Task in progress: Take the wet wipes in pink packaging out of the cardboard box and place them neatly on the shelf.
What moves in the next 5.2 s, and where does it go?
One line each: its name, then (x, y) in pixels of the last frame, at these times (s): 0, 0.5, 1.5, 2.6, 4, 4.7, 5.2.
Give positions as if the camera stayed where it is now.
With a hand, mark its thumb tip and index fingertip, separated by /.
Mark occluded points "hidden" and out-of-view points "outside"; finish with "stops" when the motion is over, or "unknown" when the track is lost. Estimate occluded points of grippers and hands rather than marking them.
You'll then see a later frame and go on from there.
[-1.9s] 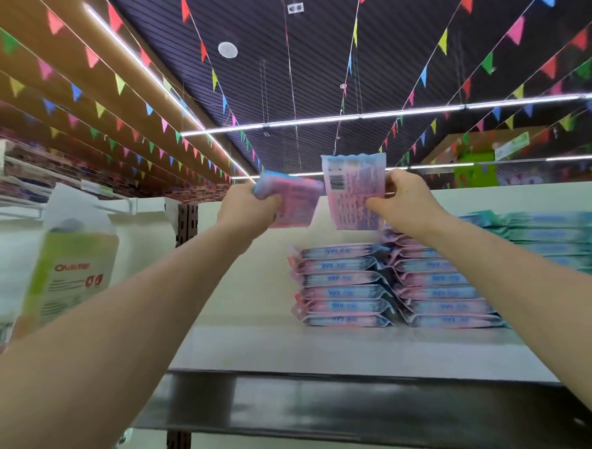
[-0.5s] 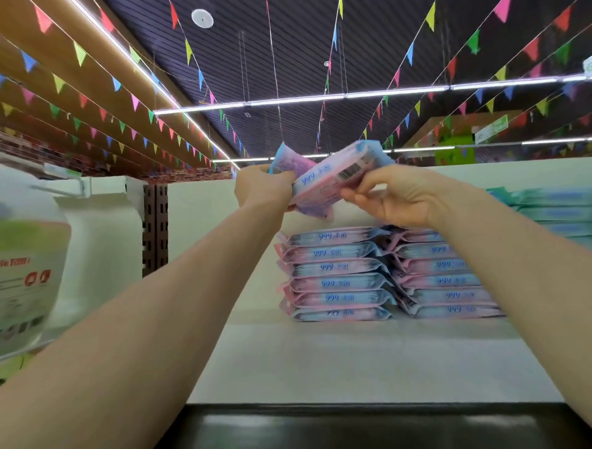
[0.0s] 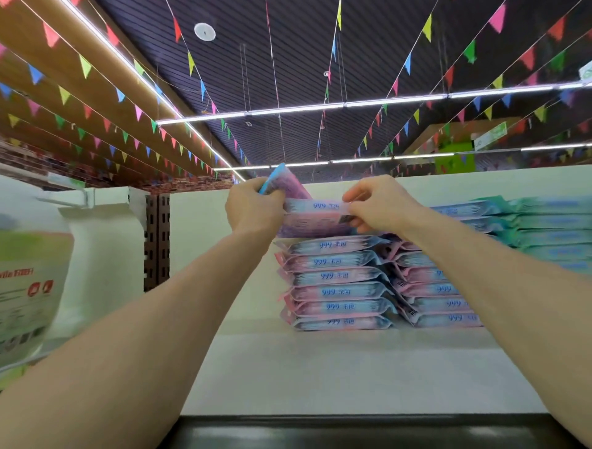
pink and blue wet wipes pack: (317, 216) (310, 228) (330, 231) stops
pink and blue wet wipes pack: (287, 185) (300, 182) (335, 167) (324, 217) (332, 219) (356, 223) (356, 223)
left hand: (276, 195)/(286, 193) (285, 174)/(292, 182) (299, 193)/(300, 184) (305, 234)/(305, 206) (314, 222)/(319, 203) (344, 250)/(349, 227) outside
right hand: (349, 206)/(342, 201) (329, 216)/(329, 212) (331, 190)/(334, 171) (351, 223)/(340, 200) (341, 221)/(338, 201) (375, 249)/(359, 235) outside

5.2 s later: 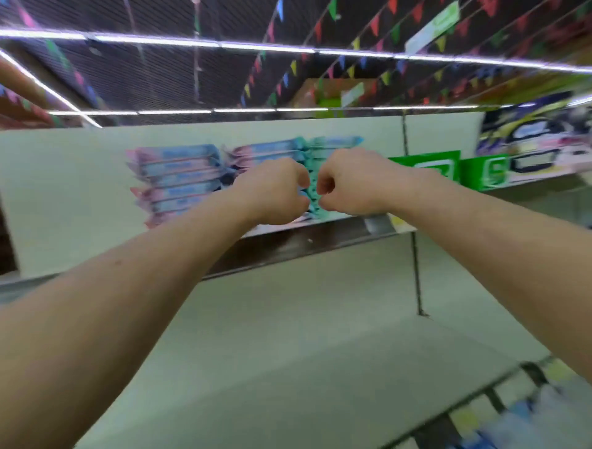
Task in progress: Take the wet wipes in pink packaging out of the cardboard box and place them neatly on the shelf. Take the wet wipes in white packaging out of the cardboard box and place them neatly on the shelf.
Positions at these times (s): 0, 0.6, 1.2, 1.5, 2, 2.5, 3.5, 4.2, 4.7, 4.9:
left hand: (304, 195)/(309, 180) outside unknown
right hand: (324, 194)/(327, 196) outside unknown

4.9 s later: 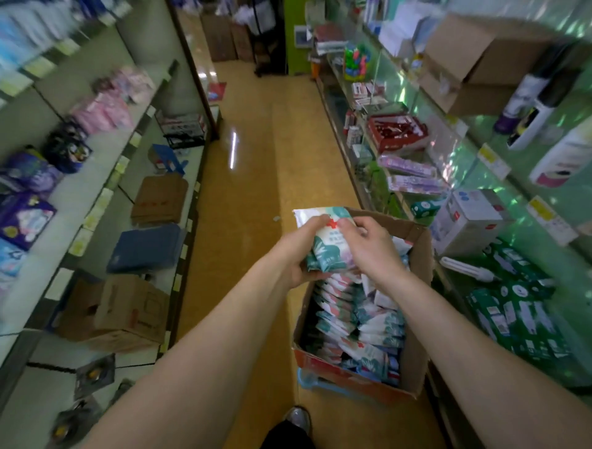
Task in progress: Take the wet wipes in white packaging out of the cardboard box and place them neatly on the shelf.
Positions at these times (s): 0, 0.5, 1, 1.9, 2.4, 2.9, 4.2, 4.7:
bunch of white and teal wet wipes packs: (328, 239) (108, 210) hidden hidden hidden hidden hidden hidden
left hand: (332, 220)/(335, 235) (93, 182)/(122, 202) unknown
right hand: (340, 215)/(340, 223) (98, 167)/(122, 170) unknown

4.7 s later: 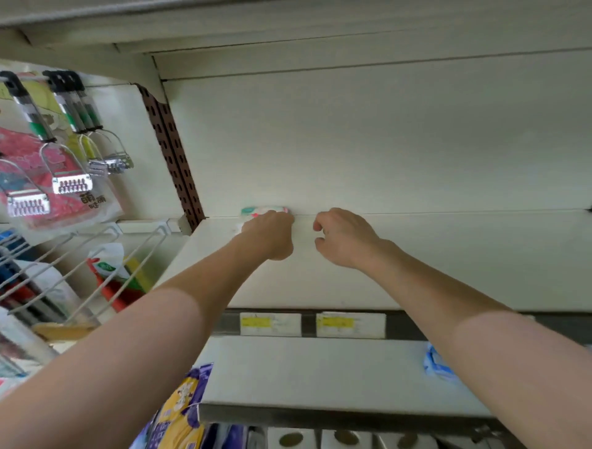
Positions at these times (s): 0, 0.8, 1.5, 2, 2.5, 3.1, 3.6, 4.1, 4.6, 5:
left hand: (281, 238)/(288, 218) outside unknown
right hand: (322, 233)/(318, 227) outside unknown

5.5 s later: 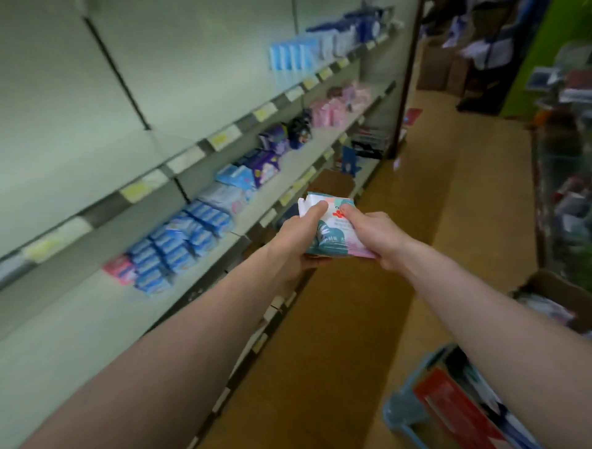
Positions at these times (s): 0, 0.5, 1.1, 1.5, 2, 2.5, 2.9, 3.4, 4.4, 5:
bunch of white and teal wet wipes packs: (335, 226) (25, 202) outside outside outside outside outside outside outside outside
left hand: (325, 205)/(330, 222) (4, 174)/(46, 196) outside outside outside outside outside outside outside outside
right hand: (340, 206)/(334, 228) (44, 168)/(62, 200) outside outside outside outside outside outside outside outside

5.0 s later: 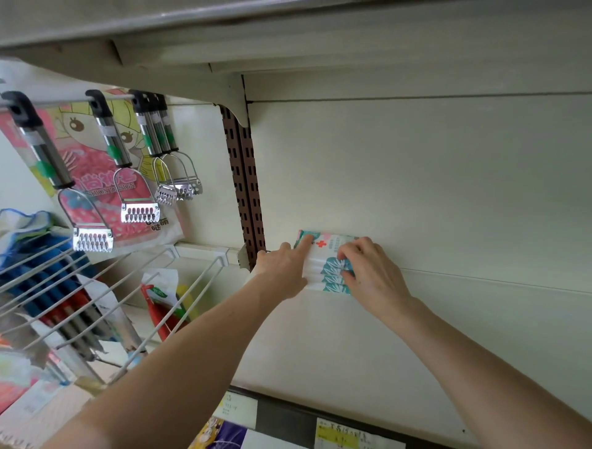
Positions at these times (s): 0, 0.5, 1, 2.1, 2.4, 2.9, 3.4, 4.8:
bunch of white and teal wet wipes packs: (327, 255) (354, 268) (354, 268) hidden hidden hidden hidden hidden
left hand: (305, 274)/(309, 230) (337, 286)/(342, 245) outside unknown
right hand: (343, 266)/(341, 253) (398, 282)/(390, 261) outside unknown

